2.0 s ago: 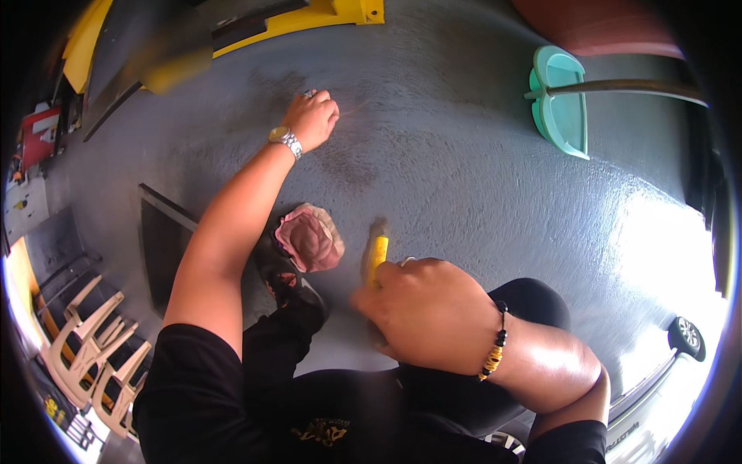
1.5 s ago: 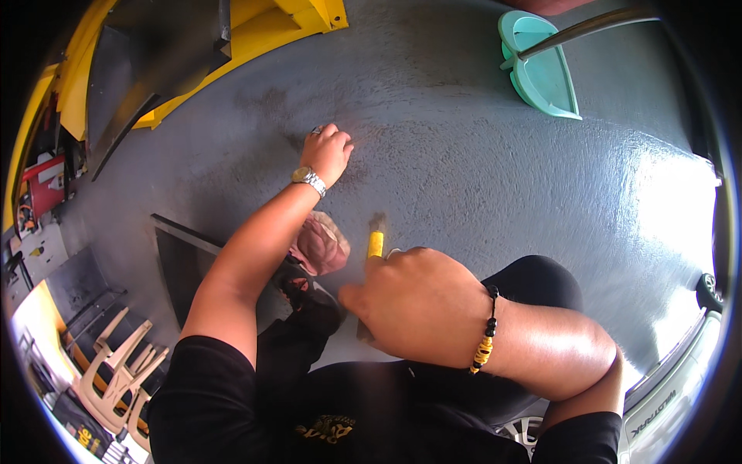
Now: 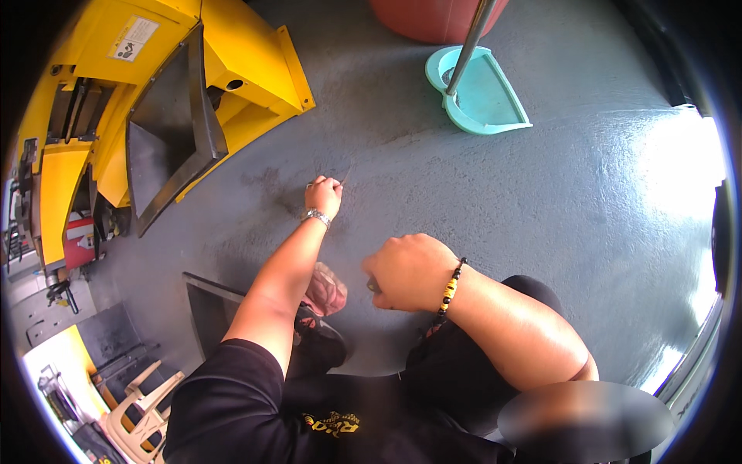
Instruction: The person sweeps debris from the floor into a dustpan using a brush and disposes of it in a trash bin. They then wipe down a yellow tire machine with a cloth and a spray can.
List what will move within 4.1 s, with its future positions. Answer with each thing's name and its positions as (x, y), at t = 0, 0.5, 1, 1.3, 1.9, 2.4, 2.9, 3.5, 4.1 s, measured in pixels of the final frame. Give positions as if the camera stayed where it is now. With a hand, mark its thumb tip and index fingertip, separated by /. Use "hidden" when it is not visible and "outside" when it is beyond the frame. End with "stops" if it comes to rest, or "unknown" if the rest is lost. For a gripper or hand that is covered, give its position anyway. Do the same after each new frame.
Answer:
yellow paint brush with black grip: (373, 284) (374, 281) (368, 277) (378, 274) (397, 269) (382, 257) (372, 189) (411, 242) (367, 259)
round pink cloth rag: (327, 290) (327, 290) (327, 290) (327, 290) (327, 290) (327, 290) (327, 290) (327, 281) (345, 324)
thin scrap of wire: (347, 175) (344, 151) (340, 116) outside hidden hidden hidden hidden hidden
left hand: (339, 186)/(335, 185) (340, 186)/(338, 185) (330, 136)/(327, 136) outside unknown
right hand: (383, 298)/(385, 281) (385, 295)/(387, 278) (381, 290)/(382, 274) (380, 288)/(382, 271) (383, 266)/(387, 250) (376, 254)/(378, 238) (394, 212)/(394, 190) (395, 233)/(406, 221) (347, 251)/(365, 239)

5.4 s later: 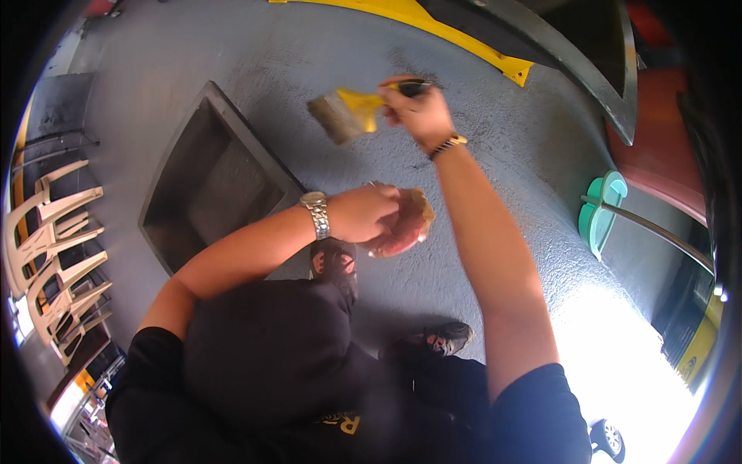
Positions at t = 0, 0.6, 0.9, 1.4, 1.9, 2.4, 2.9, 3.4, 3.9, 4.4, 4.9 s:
yellow paint brush with black grip: (359, 109) (437, 125) (330, 59) (500, 115) (443, 97) (459, 69) (481, 71) (559, 101) (524, 98) (530, 114) (519, 135)
round pink cloth rag: (401, 223) (286, 123) (284, 100) (277, 105) (286, 115) (307, 114) (315, 138) (310, 151) (311, 156) (310, 150) (321, 126)
left hand: (384, 230)/(382, 224) (263, 129)/(270, 120) (251, 93)/(267, 78) (232, 107)/(256, 88) (241, 114)/(267, 96) (264, 110)/(290, 92) (279, 128)/(305, 110) (278, 140)/(304, 119) (279, 160)/(304, 128) (281, 147)/(307, 128) (295, 121)/(312, 108)
right hand: (384, 90)/(385, 91) (459, 126)/(456, 119) (343, 60)/(345, 50) (517, 120)/(516, 119) (439, 112)/(452, 102) (462, 81)/(468, 77) (488, 87)/(497, 81) (549, 90)/(556, 89) (535, 97)/(541, 97) (528, 125)/(536, 124) (511, 137)/(523, 145)

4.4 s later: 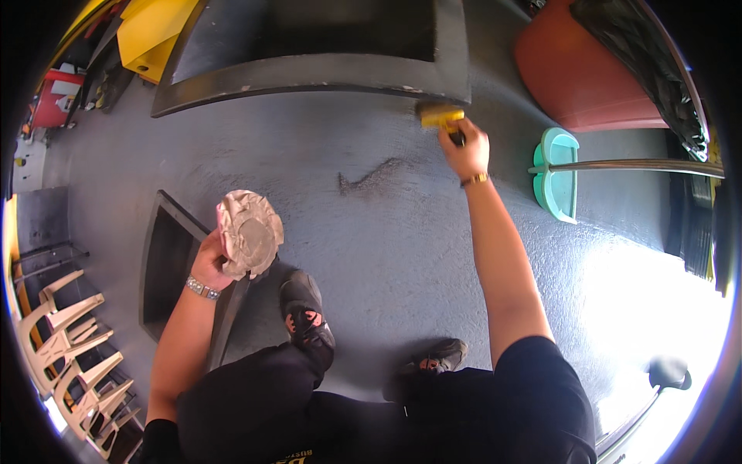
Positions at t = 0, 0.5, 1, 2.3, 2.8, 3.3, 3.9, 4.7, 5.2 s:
yellow paint brush with black grip: (442, 118) (435, 145) (479, 169) (345, 131) (327, 178) (334, 225) (354, 240) (378, 268) (366, 275)
round pink cloth rag: (249, 233) (250, 211) (253, 208) (258, 208) (241, 215) (231, 219) (227, 208) (260, 214) (257, 208)
left hand: (223, 239)/(243, 215) (227, 215)/(238, 199) (218, 202)/(244, 182) (246, 216)/(240, 216) (227, 220)/(228, 217) (214, 224)/(215, 222) (193, 212)/(213, 186) (243, 214)/(244, 215) (245, 209)/(244, 209)
right hand: (443, 130)/(451, 125) (428, 150)/(442, 153) (464, 176)/(483, 175) (340, 162)/(347, 141) (326, 208)/(331, 185) (344, 256)/(338, 239) (381, 268)/(365, 250) (406, 284)/(386, 275) (388, 272)/(371, 266)

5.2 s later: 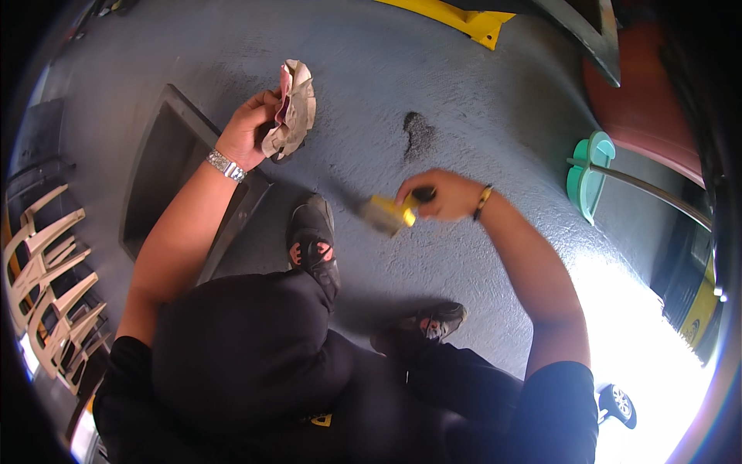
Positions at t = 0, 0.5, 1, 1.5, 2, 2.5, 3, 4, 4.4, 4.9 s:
yellow paint brush with black grip: (395, 211) (417, 228) (402, 170) (506, 280) (538, 303) (554, 306) (583, 304) (443, 135) (546, 156) (446, 131)
round pink cloth rag: (291, 110) (313, 108) (346, 118) (339, 126) (289, 166) stops
teal dustpan with long metal handle: (591, 175) (591, 175) (591, 175) (591, 175) (591, 175) (587, 167) (488, 209) (341, 96) stops
left hand: (275, 109)/(274, 108) (303, 117)/(301, 118) (332, 137)/(334, 122) (325, 127)/(322, 117) (570, 207)/(585, 180) (659, 182)/(657, 172) (588, 244)/(608, 190) (143, 79)/(154, 54) (191, 55)/(201, 33) (214, 49)/(223, 25)
right hand: (421, 213)/(402, 203) (452, 222)/(428, 217) (435, 169)/(418, 156) (534, 301)/(528, 281) (553, 322)/(554, 306) (559, 325)/(561, 312) (583, 317)/(591, 314) (450, 153)/(452, 133) (555, 178)/(558, 158) (443, 146)/(452, 134)

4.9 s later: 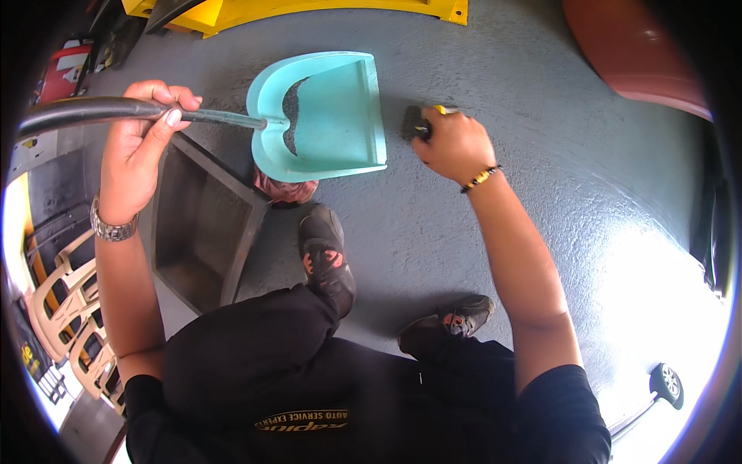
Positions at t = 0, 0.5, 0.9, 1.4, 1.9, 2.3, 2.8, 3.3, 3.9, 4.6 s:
yellow paint brush with black grip: (424, 123) (359, 124) (400, 123) (419, 101) (408, 109) (408, 112) (373, 144) (375, 114) (342, 102) (357, 125)
teal dustpan with long metal handle: (319, 116) (315, 115) (317, 116) (318, 116) (314, 116) (311, 116) (303, 115) stops
left hand: (171, 114)/(171, 95) (170, 107)/(172, 87) (170, 109)/(171, 89) (168, 106)/(169, 87) (166, 106)/(168, 86) (173, 98)/(169, 84) (167, 89)/(161, 78) (167, 90)/(162, 78) (161, 92)/(156, 82) (163, 90)/(156, 79)
right hand: (423, 138)/(433, 125) (360, 142)/(368, 117) (388, 149)/(398, 131) (403, 120)/(410, 102) (391, 124)/(401, 108) (394, 115)/(403, 103) (368, 139)/(379, 127) (360, 107)/(363, 88) (335, 100)/(346, 85) (348, 124)/(352, 108)

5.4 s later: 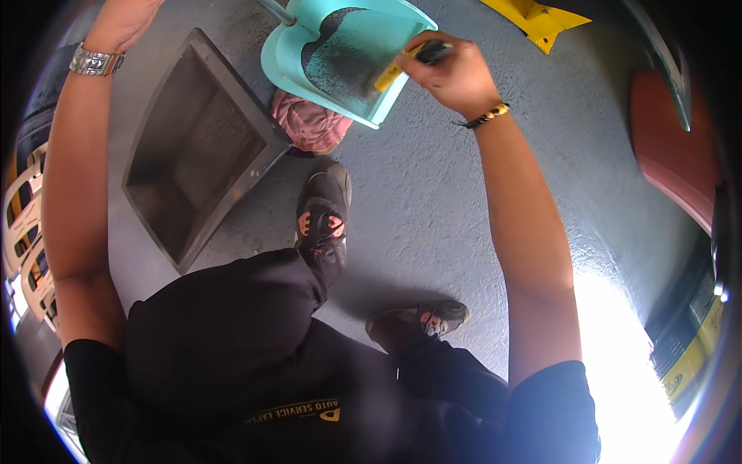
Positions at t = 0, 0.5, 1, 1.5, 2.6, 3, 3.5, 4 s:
yellow paint brush with black grip: (399, 67) (402, 71) (405, 52) (393, 48) (506, 64) (576, 187) (579, 296) (592, 275)
teal dustpan with long metal handle: (348, 58) (343, 61) (330, 52) (329, 47) (321, 21) (410, 109) (519, 184) (503, 152)
right hand: (405, 64)/(415, 53) (399, 58)/(414, 48) (399, 49)/(410, 33) (403, 41)/(408, 27) (499, 87)/(506, 76) (578, 207)/(585, 195) (579, 313)/(587, 306) (592, 301)/(599, 291)

